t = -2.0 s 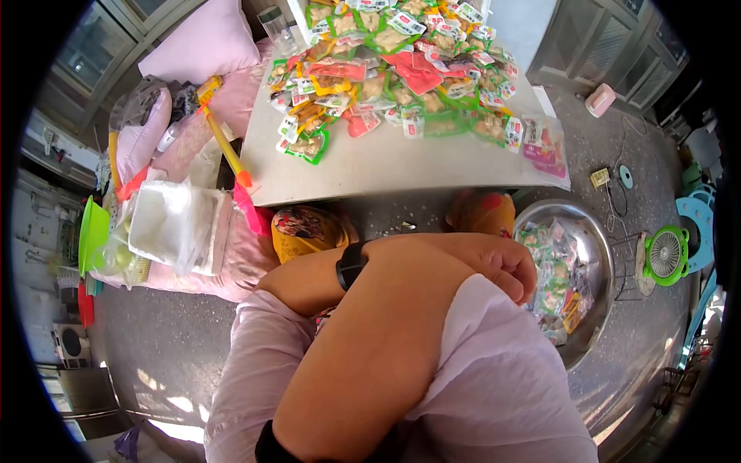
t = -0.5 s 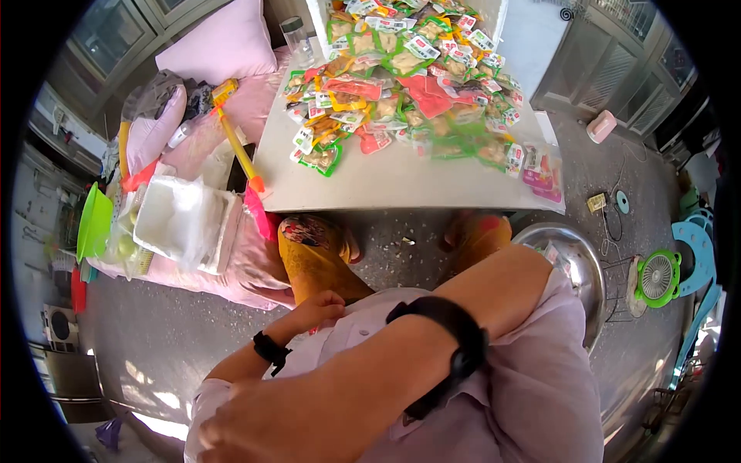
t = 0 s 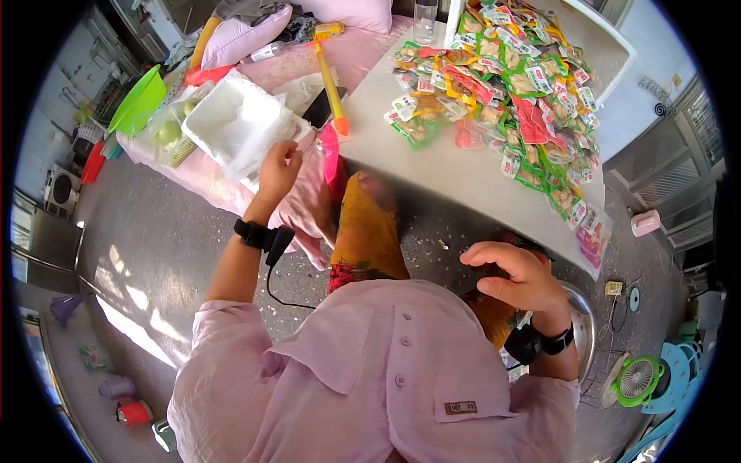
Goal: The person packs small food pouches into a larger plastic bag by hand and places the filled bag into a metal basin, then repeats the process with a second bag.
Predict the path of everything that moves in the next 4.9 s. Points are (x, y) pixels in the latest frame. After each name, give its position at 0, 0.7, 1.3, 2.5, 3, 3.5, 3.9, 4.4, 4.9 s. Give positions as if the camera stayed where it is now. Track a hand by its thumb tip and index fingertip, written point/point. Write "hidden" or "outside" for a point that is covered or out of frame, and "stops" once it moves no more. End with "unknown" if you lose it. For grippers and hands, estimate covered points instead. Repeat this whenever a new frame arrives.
clear plastic zip bag: (264, 130) (265, 124) (260, 108) (411, 184) (408, 186) (374, 147) (360, 146) (357, 122) (406, 147)
green snack pouch: (412, 128) (412, 128) (412, 128) (412, 128) (412, 128) (412, 128) (412, 128) (412, 134) (477, 168)
left hand: (298, 154)/(295, 149) (261, 135)/(254, 136) (259, 122)/(258, 124) (432, 214)/(429, 212) (415, 209)/(415, 216) (398, 187)/(398, 160) (362, 172)/(363, 148) (350, 144)/(351, 124) (431, 165)/(431, 157)
right hand: (480, 287)/(471, 263) (470, 269)/(462, 255) (463, 261)/(454, 253) (426, 216)/(431, 217) (419, 218)/(423, 223) (402, 186)/(400, 190) (428, 149)/(431, 149) (420, 135)/(423, 133) (478, 183)/(478, 182)

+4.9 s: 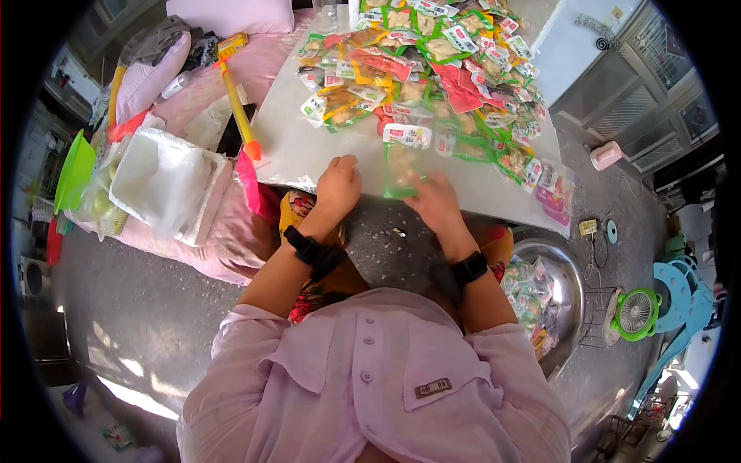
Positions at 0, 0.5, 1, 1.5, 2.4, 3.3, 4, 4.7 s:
clear plastic zip bag: (318, 160) (338, 157) (339, 160) (336, 159) (343, 165) (344, 158) (344, 162) (362, 167)
green snack pouch: (404, 160) (410, 160) (401, 164) (408, 167) (382, 170) (361, 157) (361, 155) (366, 163)
left hand: (352, 170)/(351, 160) (367, 167)/(364, 161) (378, 173)/(375, 171) (374, 174)/(372, 168) (379, 186)/(378, 181) (376, 187)/(378, 178) (377, 187)/(377, 179) (380, 208)/(377, 195)
right hand: (410, 176)/(410, 173) (409, 181)/(410, 177) (427, 168)/(430, 165) (421, 167)/(421, 161) (395, 186)/(390, 182) (384, 174)/(377, 171) (385, 176)/(382, 172) (440, 160)/(449, 150)

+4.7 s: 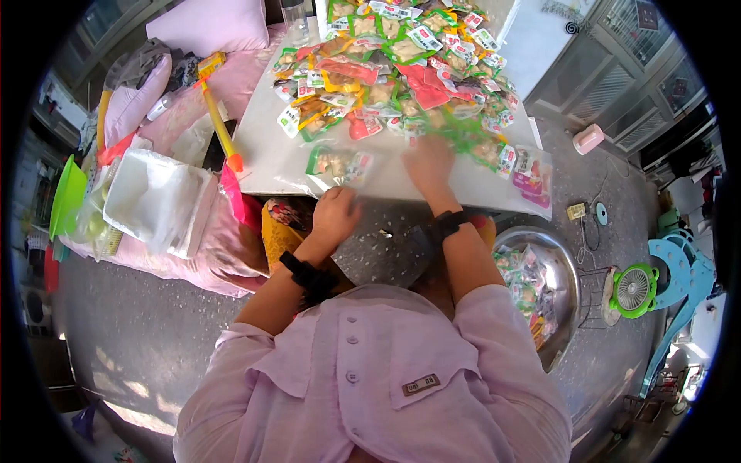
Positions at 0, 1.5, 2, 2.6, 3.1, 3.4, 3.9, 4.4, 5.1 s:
clear plastic zip bag: (336, 169) (333, 168) (331, 170) (330, 167) (329, 174) (324, 172) stops
green snack pouch: (338, 164) (337, 162) (338, 164) (325, 166) (318, 164) (313, 161) hidden hidden hidden
green snack pouch: (435, 140) (410, 197) (400, 191) (372, 172) (356, 181) (335, 174) (316, 173) (309, 180) (309, 178)
left hand: (356, 206)/(352, 194) (370, 193)/(361, 179) (361, 190)/(358, 186) (367, 190)/(365, 186) (361, 202)/(359, 199) (362, 199)/(363, 196) (355, 203)/(357, 196) (348, 210)/(349, 204) (329, 193)/(317, 170)
right hand: (410, 155)/(419, 145) (428, 201)/(421, 187) (417, 188)/(413, 177) (388, 172)/(382, 161) (382, 184)/(378, 182) (367, 182)/(362, 182) (348, 178)/(343, 173) (332, 183)/(326, 174) (330, 177)/(328, 175)

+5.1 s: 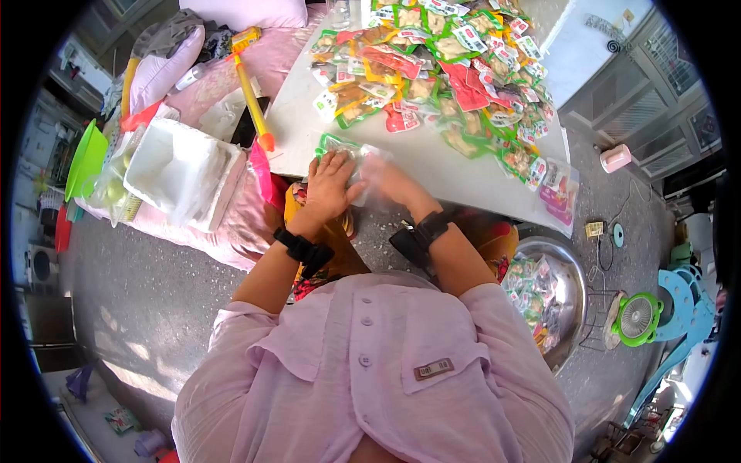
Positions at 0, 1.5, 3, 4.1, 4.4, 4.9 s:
clear plastic zip bag: (353, 166) (377, 160) stops
green snack pouch: (344, 168) hidden (366, 171) hidden hidden hidden
green snack pouch: (522, 164) (520, 176) (441, 174) (380, 165) (372, 157) (372, 157)
left hand: (361, 184)/(352, 159) (399, 182)/(390, 151) (415, 193)/(402, 186) (405, 191)/(402, 188) (400, 189)/(398, 185) (399, 210)/(397, 186)
right hand: (364, 168)/(362, 166) (505, 163)/(518, 150) (462, 186)/(464, 184) (408, 185)/(401, 177) (402, 175)/(395, 164) (425, 152)/(428, 150)

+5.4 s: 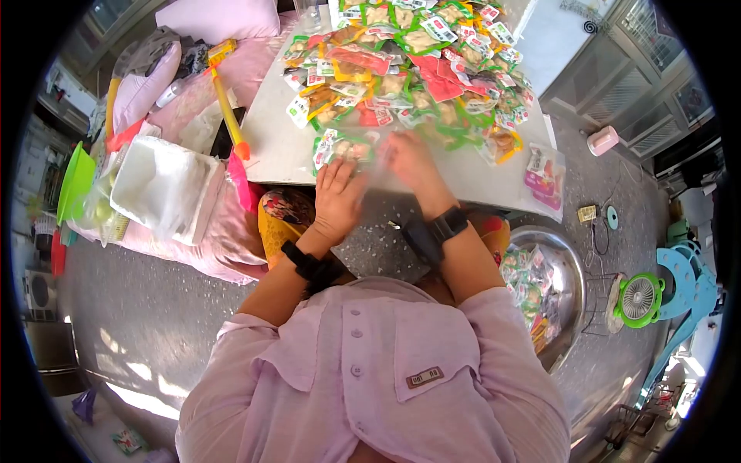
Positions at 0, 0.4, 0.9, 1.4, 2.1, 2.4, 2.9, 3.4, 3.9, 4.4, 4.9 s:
clear plastic zip bag: (351, 157) (384, 176) (403, 226) (462, 256) (518, 332) (512, 359) hidden hidden hidden hidden hidden
green snack pouch: (345, 149) (384, 176) (402, 231) (467, 267) hidden hidden hidden hidden hidden hidden hidden
clear plastic zip bag: hidden hidden hidden hidden hidden hidden hidden (175, 188) (172, 185) (172, 180) (213, 144)
left hand: (357, 193)/(364, 173) (352, 154)/(364, 142) (378, 199)/(389, 194) (381, 217)/(388, 209) (343, 238)/(345, 234) (346, 240)/(347, 236) (322, 222)/(323, 216) (179, 197)/(166, 187) (175, 196)/(175, 199) (179, 188)/(175, 197) (234, 151)/(233, 160)
right hand: (394, 133)/(390, 137) (434, 134)/(429, 136) (447, 224)/(452, 213) (488, 258)/(490, 255) (529, 334)/(530, 336) (517, 362)/(517, 364) (517, 270)/(518, 268) (487, 227)/(491, 220) (486, 227)/(490, 220) (486, 226)/(490, 221) (466, 202)/(470, 193)

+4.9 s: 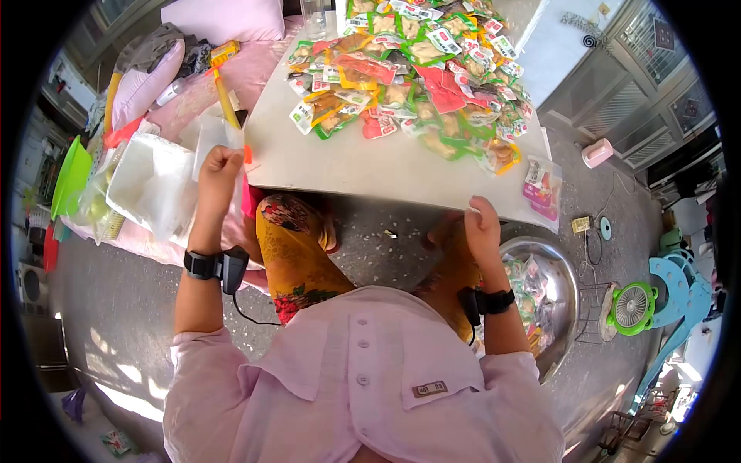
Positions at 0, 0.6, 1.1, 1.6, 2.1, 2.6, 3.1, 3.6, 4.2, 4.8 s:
clear plastic zip bag: (218, 145) (333, 183) (327, 179) (338, 164) (346, 152) (348, 153) (349, 156) (355, 161) stops
green snack pouch: (453, 128) (453, 128) (453, 128) (453, 128) (455, 125) (459, 139) (461, 156) (426, 176) (410, 176) (404, 173)
left hand: (240, 153)/(237, 162) (374, 172)/(366, 176) (368, 185)/(362, 185) (368, 180)/(364, 177) (369, 181)/(366, 177) (374, 182)/(370, 180) (375, 182)/(372, 179) (385, 184)/(381, 180) (386, 189)/(384, 184) (388, 192)/(393, 180)
right hand: (468, 212)/(471, 204) (360, 194)/(362, 183) (362, 197)/(365, 178) (379, 177)/(375, 169) (440, 133)/(452, 120) (450, 168)/(450, 154) (452, 172)/(455, 156) (421, 191)/(421, 171) (410, 183)/(410, 176) (418, 184)/(414, 177)

